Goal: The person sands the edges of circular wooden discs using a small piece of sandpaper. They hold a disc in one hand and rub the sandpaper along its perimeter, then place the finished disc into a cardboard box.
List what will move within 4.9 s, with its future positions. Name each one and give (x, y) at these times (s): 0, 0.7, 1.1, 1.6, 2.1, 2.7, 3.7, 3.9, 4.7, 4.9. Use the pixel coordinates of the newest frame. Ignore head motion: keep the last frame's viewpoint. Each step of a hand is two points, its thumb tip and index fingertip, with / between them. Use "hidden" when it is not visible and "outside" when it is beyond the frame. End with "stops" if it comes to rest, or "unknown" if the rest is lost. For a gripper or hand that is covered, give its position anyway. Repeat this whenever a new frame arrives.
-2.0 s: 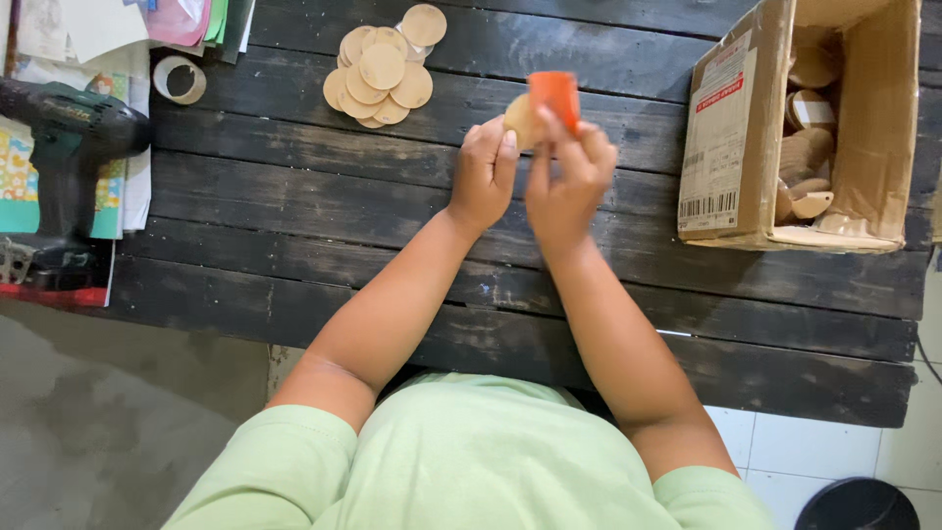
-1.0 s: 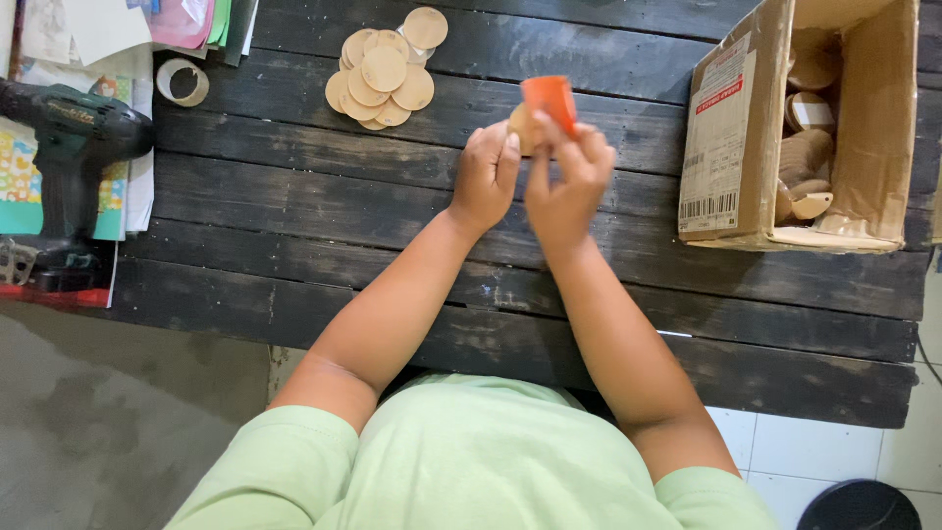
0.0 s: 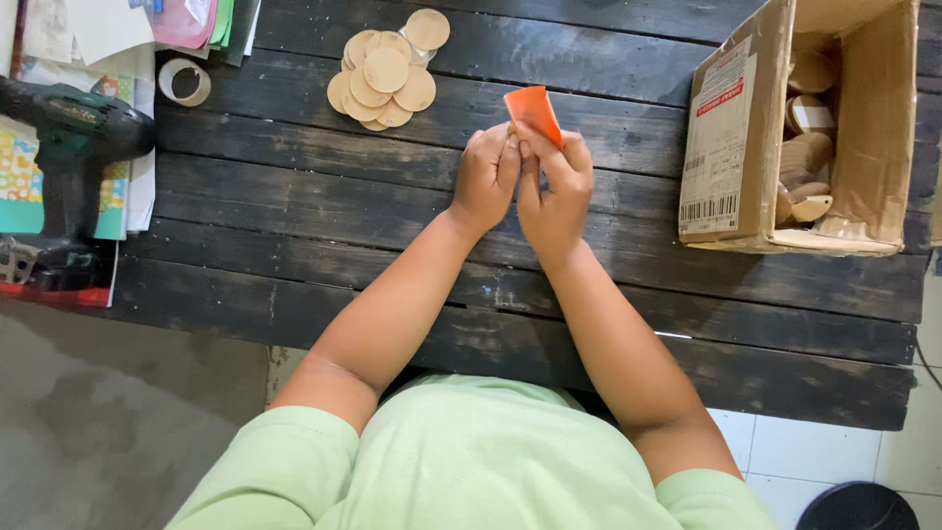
folded orange sandpaper: (534, 113) (546, 102) (532, 112) (531, 112) (532, 118) (533, 116) (539, 108) (572, 99) (532, 111) (574, 95)
thin round wooden disc: (530, 133) (532, 136) (525, 134) (517, 131) (508, 128) (509, 127) (523, 130) (538, 132) stops
right hand: (530, 143)/(515, 129) (541, 138)/(530, 133) (532, 140)/(517, 136) (528, 143)/(514, 138) (526, 150)/(512, 133) (526, 150)/(513, 131) (537, 145)/(525, 126) (562, 129)/(554, 111) (530, 145)/(516, 135) (569, 126)/(558, 110)

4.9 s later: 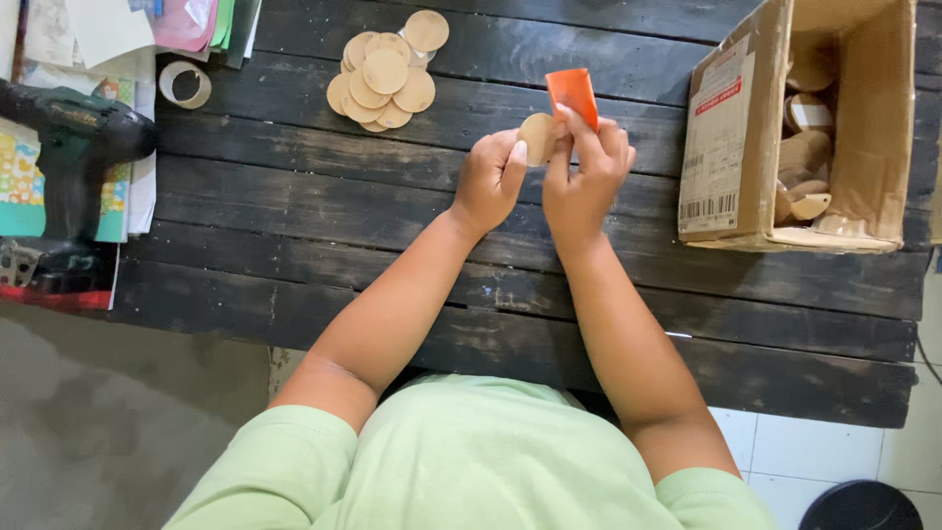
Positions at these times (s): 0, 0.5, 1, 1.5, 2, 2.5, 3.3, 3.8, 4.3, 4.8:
folded orange sandpaper: (573, 97) (564, 100) (561, 100) (542, 106) (547, 103) (540, 111) (564, 107) (528, 120) (530, 120) (580, 106)
thin round wooden disc: (539, 138) (538, 141) (540, 142) (539, 145) (537, 144) (519, 134) (526, 129) (506, 132) (507, 130) (527, 131)
right hand: (568, 128)/(557, 112) (566, 133)/(545, 122) (557, 134)/(546, 123) (550, 141)/(536, 146) (553, 142)/(537, 155) (541, 148)/(526, 134) (558, 141)/(547, 120) (523, 158)/(508, 140) (522, 156)/(511, 140) (566, 133)/(562, 115)

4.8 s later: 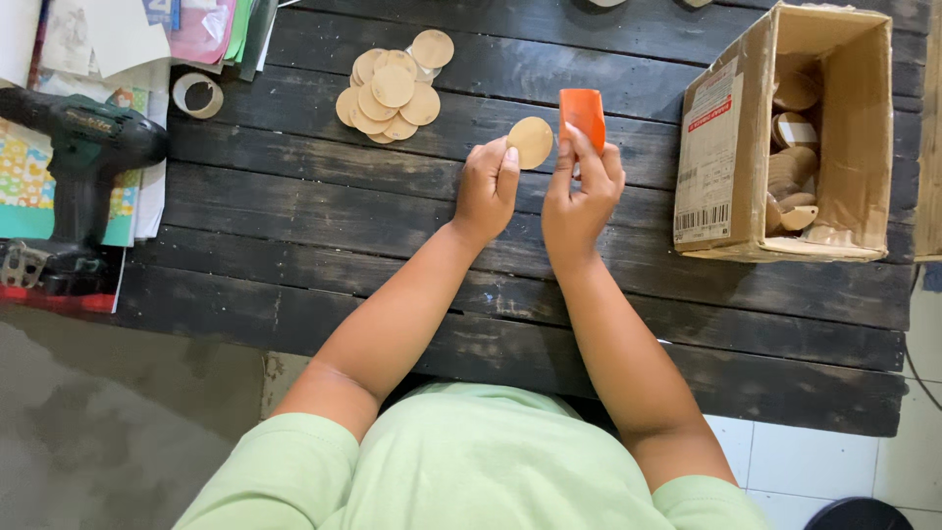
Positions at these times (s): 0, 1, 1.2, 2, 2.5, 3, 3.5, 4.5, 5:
folded orange sandpaper: (581, 119) (564, 119) (537, 128) (557, 117) (548, 118) (531, 130) (532, 128) (573, 118) (576, 112)
thin round wooden disc: (530, 143) (537, 146) (536, 147) (535, 151) (534, 152) (508, 141) (509, 140) (529, 141) (536, 149)
left hand: (510, 151)/(522, 161) (518, 154)/(522, 174) (518, 155)/(526, 172) (520, 155)/(523, 180) (526, 161)/(523, 182) (511, 147)/(516, 168) (509, 147)/(514, 160) (510, 150)/(518, 164) (517, 154)/(525, 170)
right hand: (568, 145)/(564, 127) (554, 153)/(545, 134) (533, 159)/(518, 143) (551, 148)/(543, 140) (550, 153)/(533, 150) (521, 167)/(513, 147) (527, 169)/(518, 148) (558, 148)/(556, 129) (563, 143)/(559, 125)

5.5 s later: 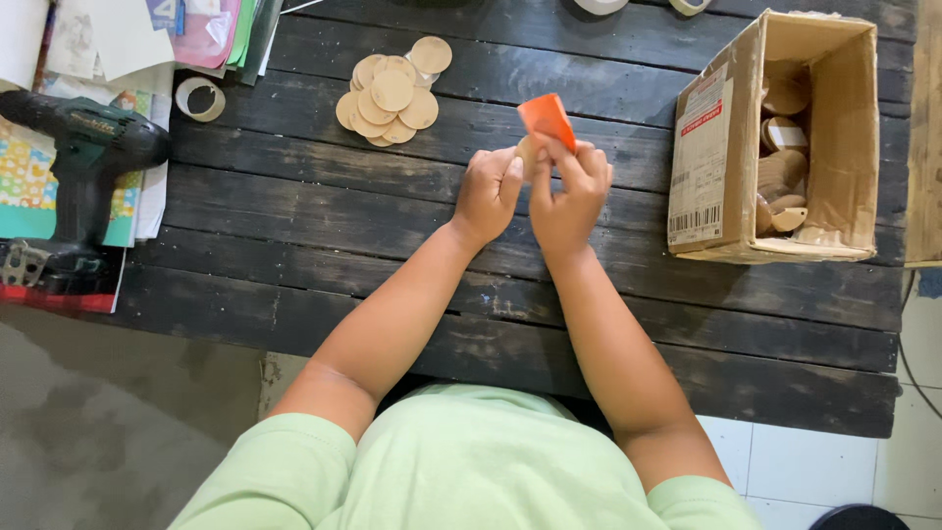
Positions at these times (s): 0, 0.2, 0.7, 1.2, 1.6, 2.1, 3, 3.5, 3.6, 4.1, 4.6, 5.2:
folded orange sandpaper: (548, 121) (528, 128) (541, 128) (564, 123) (567, 119) (568, 117) (604, 107) (604, 107) (603, 105) (595, 100) stops
thin round wooden disc: (530, 155) (527, 152) (520, 146) (530, 150) (534, 152) (535, 159) (516, 142) (424, 125) stops
left hand: (526, 159)/(525, 182) (522, 161)/(519, 180) (507, 150)/(514, 165) (513, 157)/(516, 175) (515, 158)/(518, 179) (516, 161)/(523, 175) (495, 152)/(502, 173) (435, 113)/(413, 125) (477, 102)/(455, 96) (804, 144)/(815, 138) (758, 114)/(774, 123) (856, 77)/(883, 91)
right hand: (545, 150)/(535, 144) (530, 160)/(517, 160) (536, 165)/(526, 149) (552, 159)/(546, 138) (556, 149)/(550, 133) (562, 144)/(552, 134) (590, 135)/(588, 119) (592, 132)/(591, 119) (592, 131)/(588, 120) (585, 127)/(581, 112) (586, 127)/(577, 112) (573, 111)/(566, 97)

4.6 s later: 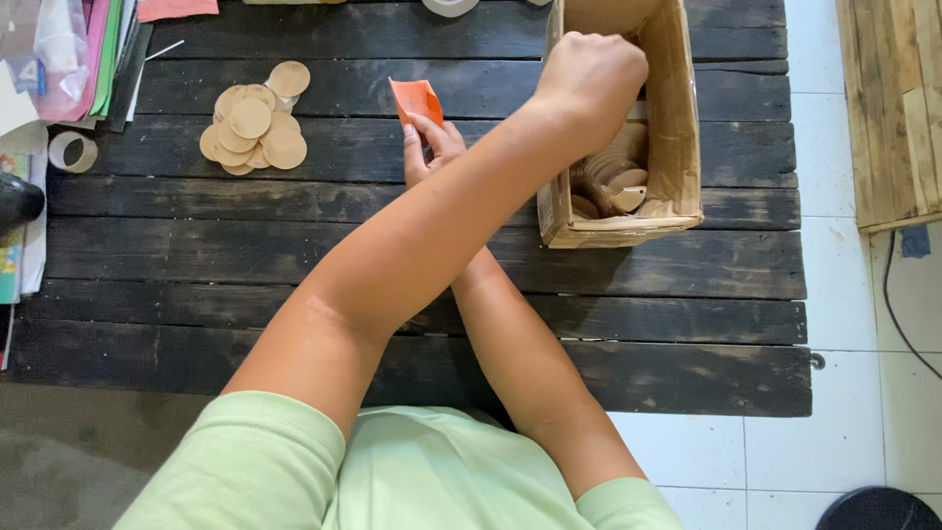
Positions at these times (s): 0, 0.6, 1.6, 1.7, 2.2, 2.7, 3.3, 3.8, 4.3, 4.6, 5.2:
folded orange sandpaper: (417, 102) (415, 103) (415, 102) (414, 100) (441, 92) (421, 94) (448, 72) (368, 116) (369, 120) (390, 114) (421, 100)
thin round wooden disc: hidden hidden (589, 39) (547, 61) (361, 140) (379, 155) (393, 139) (387, 134) (380, 129) stops
wooden disc with white label: hidden (644, 78) (596, 149) stops
left hand: (593, 94)/(610, 100) (630, 43)/(666, 54) (644, 16)/(653, 23) (571, 31)/(591, 51) (371, 142)/(358, 105) (365, 152)/(368, 102) (370, 150)/(366, 166) (351, 131)/(365, 147) (356, 135)/(368, 146) stops
right hand: (410, 129)/(404, 116) (392, 115)/(389, 103) (412, 126)/(409, 116) (414, 128)/(411, 122) (431, 116)/(434, 105) (392, 146)/(410, 108) (410, 115)/(440, 83) (366, 148)/(364, 137) (367, 149)/(354, 132) (392, 145)/(377, 123) (413, 128)/(409, 114)

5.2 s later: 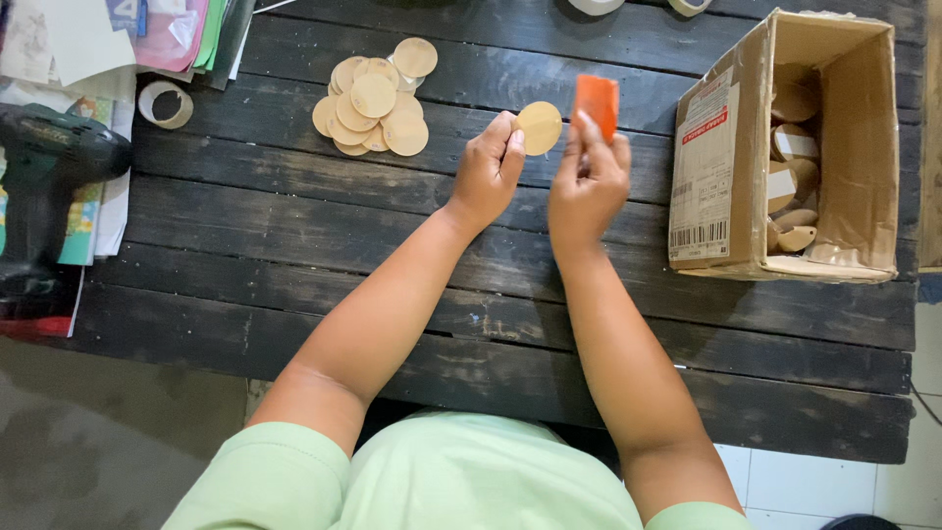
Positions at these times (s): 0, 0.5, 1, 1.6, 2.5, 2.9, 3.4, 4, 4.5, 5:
folded orange sandpaper: (596, 106) (571, 108) (540, 109) (573, 103) (575, 108) (555, 111) (557, 112) (568, 109) stops
right hand: (578, 134)/(578, 118) (562, 142)/(554, 121) (540, 146)/(524, 130) (567, 138)/(553, 118) (563, 139)/(556, 117) (546, 149)/(539, 123) (545, 149)/(540, 124) (555, 144)/(551, 114) stops

